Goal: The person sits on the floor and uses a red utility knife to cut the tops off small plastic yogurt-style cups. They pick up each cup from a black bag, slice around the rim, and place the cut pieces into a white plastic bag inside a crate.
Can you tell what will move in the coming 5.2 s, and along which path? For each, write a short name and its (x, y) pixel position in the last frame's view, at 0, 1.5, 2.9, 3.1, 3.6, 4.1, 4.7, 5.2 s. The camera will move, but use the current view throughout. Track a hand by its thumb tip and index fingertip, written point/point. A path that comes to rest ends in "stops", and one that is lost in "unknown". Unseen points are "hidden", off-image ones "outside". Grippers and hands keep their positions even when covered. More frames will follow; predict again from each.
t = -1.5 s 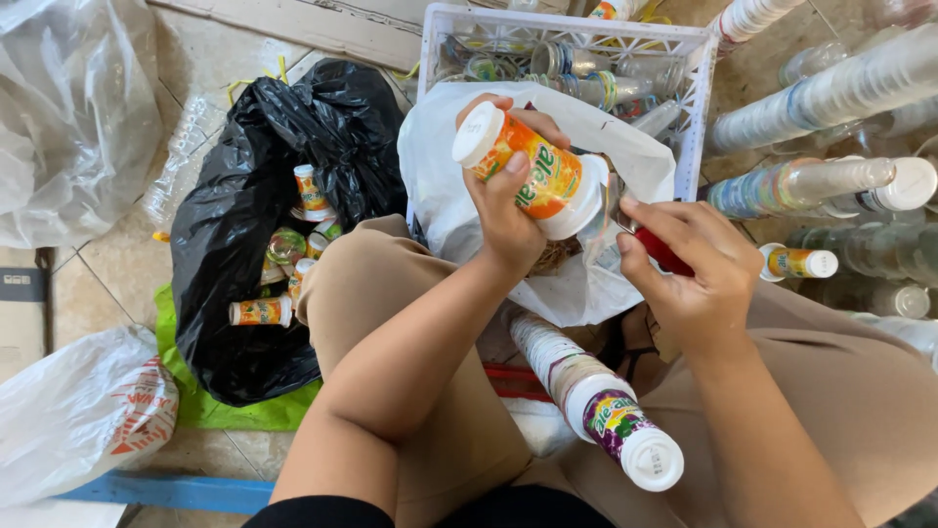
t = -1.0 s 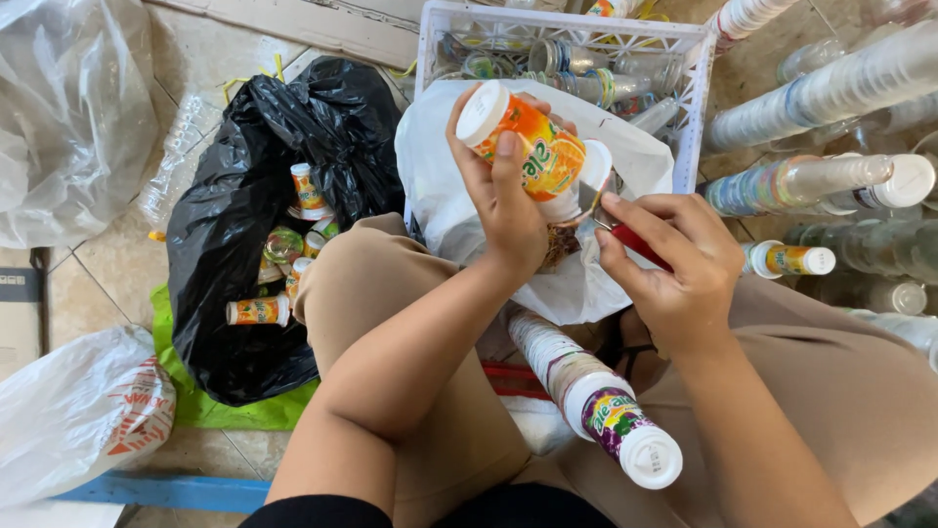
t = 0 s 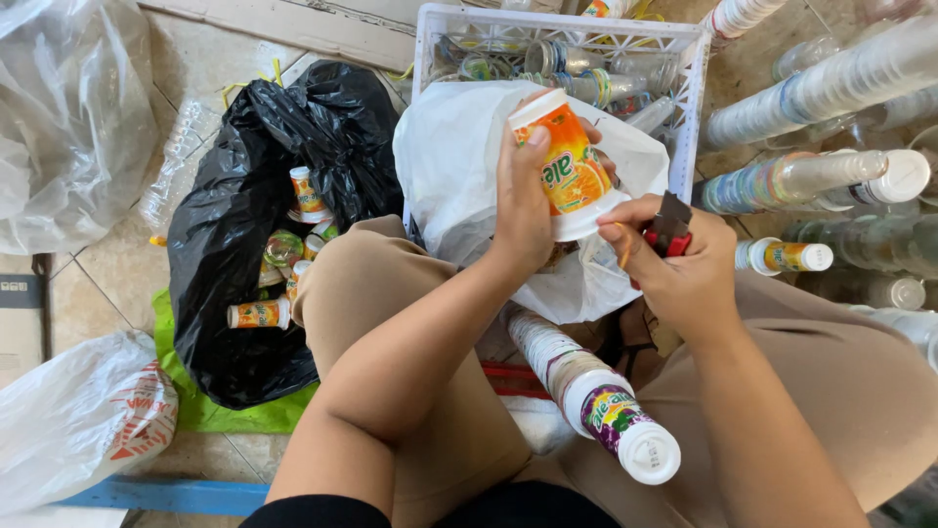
red utility knife: (670, 232) (699, 222) (763, 268) (759, 268) (780, 270) (795, 278) (823, 293) (783, 292)
orange-labelled plastic cup: (566, 164) (554, 172) (656, 440) stops
orange-labelled plastic cup: hidden hidden (401, 308) (355, 299) (317, 295) (563, 294) (678, 282) (627, 199)
left hand: (533, 133)/(544, 91) (552, 168)/(555, 98) (402, 334)/(386, 300) (373, 311)/(345, 303) (267, 283)/(317, 260) (516, 255)/(575, 243) (688, 322)/(665, 225) (624, 198)/(593, 154)
right hand: (597, 235)/(608, 230) (699, 177)/(716, 149) (759, 195)/(755, 210) (766, 197)/(758, 210) (794, 210)/(786, 214) (781, 237)/(779, 228) (814, 251)/(814, 230) (790, 251)/(827, 220)

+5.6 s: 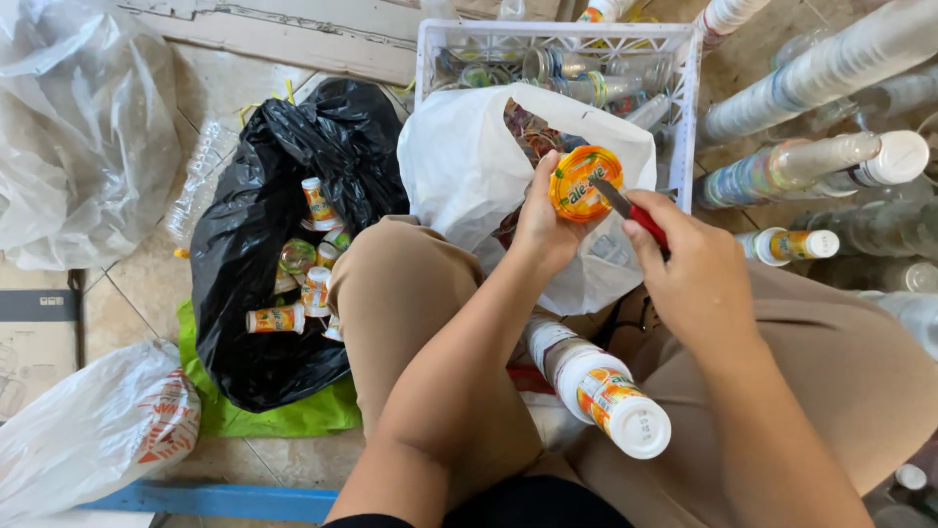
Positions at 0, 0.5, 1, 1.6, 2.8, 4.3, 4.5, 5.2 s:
red utility knife: (645, 223) (619, 199) (591, 204) (588, 226) (605, 225) (610, 212) (612, 211) (608, 230)
orange-labelled plastic cup: (585, 185) (585, 182) (568, 177) (565, 171) (566, 166) (571, 179) stops
left hand: (549, 148)/(560, 164) (567, 146)/(548, 171) (562, 141)/(525, 153) (550, 140)/(513, 148) (552, 134)/(523, 141) (547, 144)/(534, 159) (550, 134)/(537, 153) (538, 145)/(537, 165)
right hand: (626, 228)/(627, 203) (616, 205)/(611, 180) (601, 213)/(597, 183) (598, 238)/(591, 205) (617, 228)/(607, 203) (623, 229)/(617, 206) (610, 221)/(606, 192) (617, 246)/(613, 233)

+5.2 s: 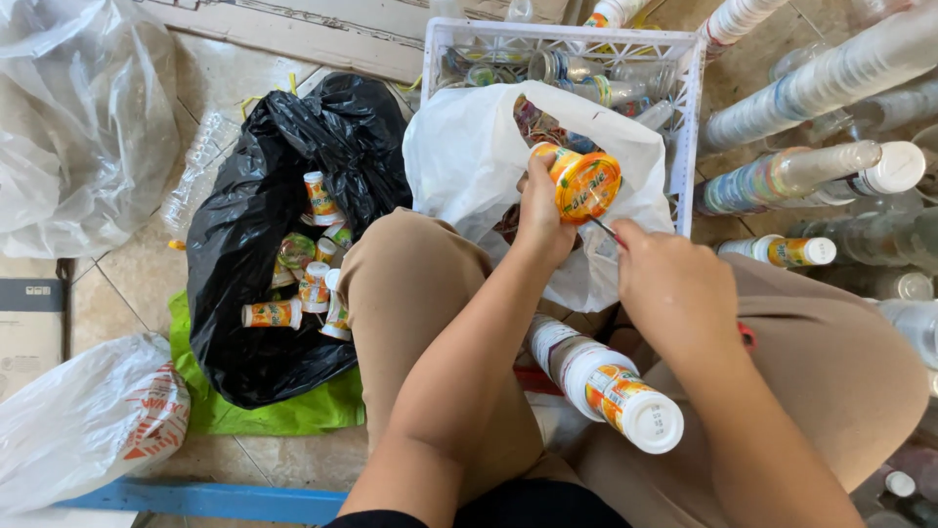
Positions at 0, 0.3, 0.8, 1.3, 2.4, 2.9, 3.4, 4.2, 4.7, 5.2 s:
red utility knife: (616, 236) (609, 221) (673, 209) (687, 215) (688, 211) (688, 232) (659, 215) (632, 206) (634, 236) (747, 213)
orange-labelled plastic cup: (577, 180) (577, 177) (586, 164) (632, 152) (613, 188) (614, 180) (621, 198) (605, 193) (590, 193) (618, 212)
left hand: (546, 150)/(542, 170) (544, 149)/(533, 169) (547, 152)/(569, 155) (579, 158)/(568, 106) (607, 179)/(593, 158) (628, 218)/(576, 114) (639, 231)/(635, 164) (625, 222)/(612, 160) (613, 205)/(618, 163) (626, 246)/(635, 183)
right hand: (625, 253)/(620, 240) (613, 229)/(602, 207) (663, 219)/(662, 194) (647, 198)/(658, 186) (648, 197)/(657, 187) (657, 224)/(667, 207) (659, 226)/(668, 195) (635, 218)/(639, 214) (638, 246)/(643, 246) (722, 215)/(717, 202)

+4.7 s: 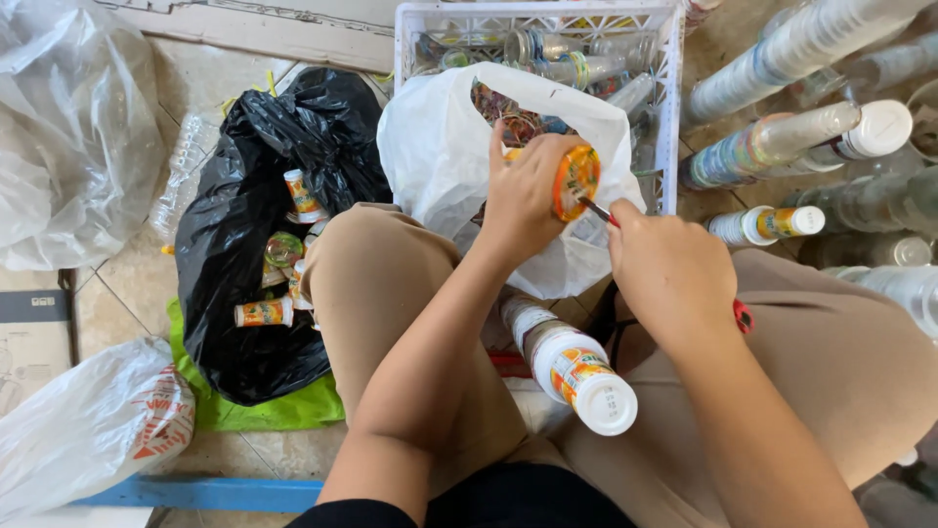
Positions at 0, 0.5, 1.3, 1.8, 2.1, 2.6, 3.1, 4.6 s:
red utility knife: (613, 220) (718, 190) (715, 185) (691, 207) (643, 230) (631, 256) stops
orange-labelled plastic cup: (566, 179) (592, 197) (626, 155) (592, 207) (576, 252) (553, 271) (554, 270) (546, 250)
left hand: (591, 190)/(590, 147) (602, 231)/(606, 166) (588, 200)/(552, 119) (591, 246)/(593, 164) (566, 296)/(589, 241) (532, 307)/(565, 270) (533, 307)/(564, 268) (538, 294)/(562, 239)
right hand: (616, 231)/(624, 230) (692, 194)/(688, 180) (670, 180)/(687, 178) (664, 206)/(679, 187) (650, 235)/(649, 217) (618, 255)/(622, 246) (623, 250)/(636, 252) (612, 242)/(626, 245)

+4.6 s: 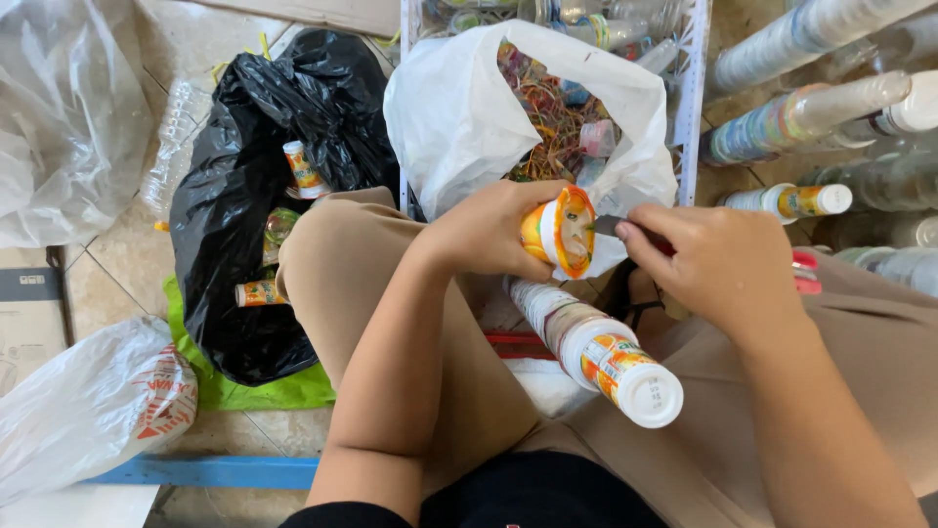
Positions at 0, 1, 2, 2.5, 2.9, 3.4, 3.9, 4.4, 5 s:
red utility knife: (648, 236) (645, 230) (648, 215) (670, 223) (636, 228) (636, 216) (658, 202) (634, 210) (670, 217)
orange-labelled plastic cup: (557, 230) (573, 202) (599, 172) (603, 193) (576, 176) (572, 156) (593, 167) (587, 163) (604, 190)
left hand: (548, 277)/(574, 218) (576, 233)/(591, 164) (599, 151)/(606, 127) (608, 194)/(613, 122) (578, 165)/(574, 136) (587, 142)/(562, 120) (598, 177)/(585, 133) (593, 139)/(569, 123) (600, 192)/(605, 147)
right hand: (627, 222)/(641, 224) (623, 229)/(633, 239) (622, 209)/(622, 224) (651, 237)/(650, 212) (614, 230)/(625, 213) (611, 218)/(608, 208) (626, 213)/(628, 197) (607, 211)/(609, 203) (644, 231)/(649, 209)

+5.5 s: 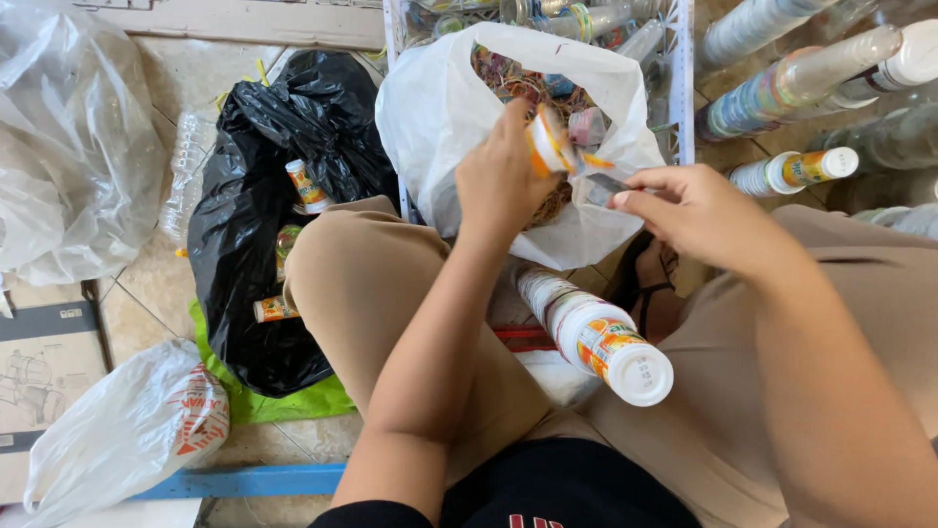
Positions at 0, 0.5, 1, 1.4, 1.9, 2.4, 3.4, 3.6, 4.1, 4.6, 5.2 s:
red utility knife: (645, 195) (652, 183) (664, 154) (672, 158) (689, 205) (609, 176) (596, 171) (615, 179) (597, 162) (740, 125) (638, 195)
orange-labelled plastic cup: (544, 145) (516, 202) (555, 150) (540, 199) (550, 150) (566, 164) (550, 161) (511, 130) (487, 117) (496, 144) (520, 156)
left hand: (542, 170)/(511, 117) (506, 188)/(504, 191) (576, 175)/(574, 106) (567, 201)/(535, 184) (564, 181)/(568, 112) (575, 201)/(584, 127) (532, 173)/(574, 131) (498, 152)/(534, 109) (490, 144)/(481, 83) (511, 173)/(487, 104) (543, 184)/(510, 114)
right hand: (626, 204)/(621, 218) (628, 192)/(644, 188) (652, 170)/(644, 143) (633, 168)/(655, 134) (677, 224)/(667, 190) (632, 217)/(635, 165) (626, 187)/(613, 187) (646, 189)/(631, 185) (632, 188)/(606, 170) (767, 161)/(768, 146) (646, 188)/(629, 185)

